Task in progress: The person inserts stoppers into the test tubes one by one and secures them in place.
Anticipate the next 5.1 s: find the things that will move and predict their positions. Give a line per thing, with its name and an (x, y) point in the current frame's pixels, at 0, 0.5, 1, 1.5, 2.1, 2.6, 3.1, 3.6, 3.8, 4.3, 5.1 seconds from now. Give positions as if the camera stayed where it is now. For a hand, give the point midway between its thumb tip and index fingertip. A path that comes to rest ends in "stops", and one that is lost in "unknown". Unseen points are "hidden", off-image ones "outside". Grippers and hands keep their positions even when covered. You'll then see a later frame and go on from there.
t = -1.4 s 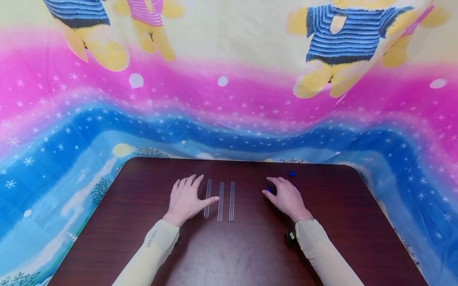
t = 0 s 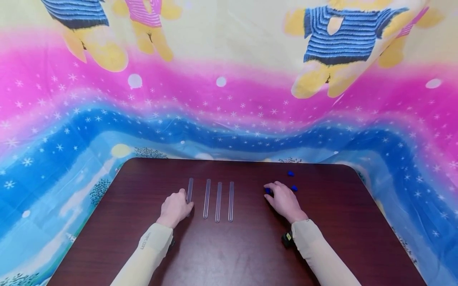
clear test tube: (189, 197) (190, 195) (189, 194) (192, 188) (196, 185) (198, 183) (206, 180) (212, 178) (214, 178) (216, 179) (219, 181)
blue stopper: (268, 191) (267, 191) (268, 191) (268, 191) (268, 188) (268, 186) (267, 184) (266, 180) (265, 179) (264, 179) hidden
left hand: (190, 202) (188, 201) (188, 200) (190, 197) (194, 193) (197, 190) (206, 187) (214, 185) (215, 186) (218, 187) (220, 189)
right hand: (267, 192) (266, 193) (267, 193) (268, 194) (267, 189) (267, 186) (266, 181) (266, 178) (265, 177) stops

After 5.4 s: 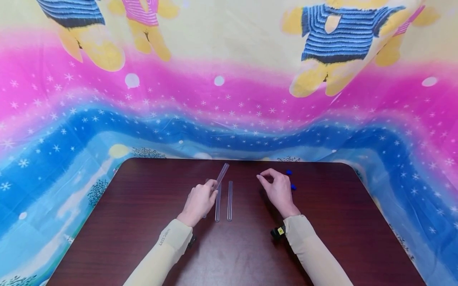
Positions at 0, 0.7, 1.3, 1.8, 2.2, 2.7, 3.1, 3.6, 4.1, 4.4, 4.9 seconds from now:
clear test tube: (218, 180) (223, 182) (226, 183) (228, 184) (230, 185) (231, 186) stops
left hand: (219, 188) (223, 190) (225, 191) (228, 192) (230, 192) (231, 193) stops
right hand: (261, 176) (261, 173) (258, 170) (256, 169) (254, 168) (252, 169) (250, 170) (249, 171) stops

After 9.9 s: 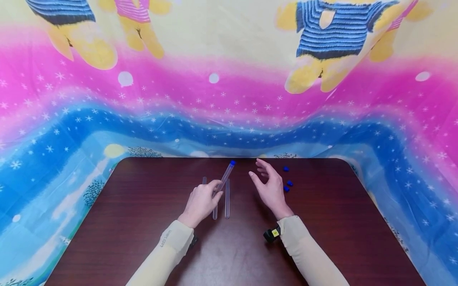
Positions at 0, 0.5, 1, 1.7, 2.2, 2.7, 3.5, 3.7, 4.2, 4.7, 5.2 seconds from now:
clear test tube: (225, 178) (216, 177) (209, 179) (199, 182) (190, 182) (179, 181) (171, 188) (170, 189) (166, 191) stops
blue stopper: (233, 163) (223, 163) (216, 164) (206, 164) (196, 164) (184, 162) (174, 170) (173, 171) (171, 173) stops
left hand: (224, 188) (215, 188) (208, 188) (200, 190) (192, 189) (182, 189) (173, 192) (171, 192) (167, 193) stops
right hand: (256, 166) (264, 166) (272, 166) (283, 168) (287, 171) (290, 174) (292, 180) (292, 182) (289, 187) stops

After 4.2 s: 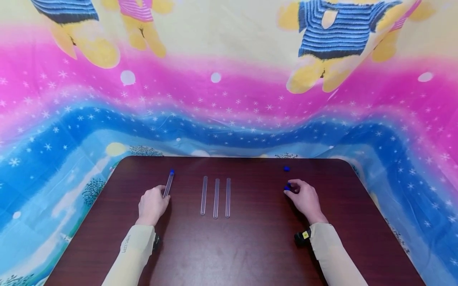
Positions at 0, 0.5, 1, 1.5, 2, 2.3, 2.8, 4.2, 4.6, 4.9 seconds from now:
left hand: (168, 192) (168, 194) (168, 191) (172, 188) (183, 187) (188, 187) (194, 188) (207, 195) stops

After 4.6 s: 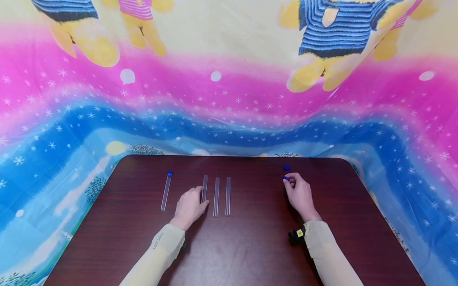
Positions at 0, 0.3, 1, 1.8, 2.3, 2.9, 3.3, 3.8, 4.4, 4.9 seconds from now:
clear test tube: (204, 194) (204, 193) (205, 188) (204, 184) (205, 181) (207, 182) (210, 184) (212, 182) (213, 183) (216, 183)
blue stopper: (286, 179) (286, 179) (285, 180) (285, 179) (284, 180) (283, 179) (283, 179) (281, 176) (279, 175) (277, 174)
right hand: (288, 178) (288, 179) (287, 179) (287, 179) (285, 178) (284, 177) (283, 176) (283, 174) (280, 173) (279, 173)

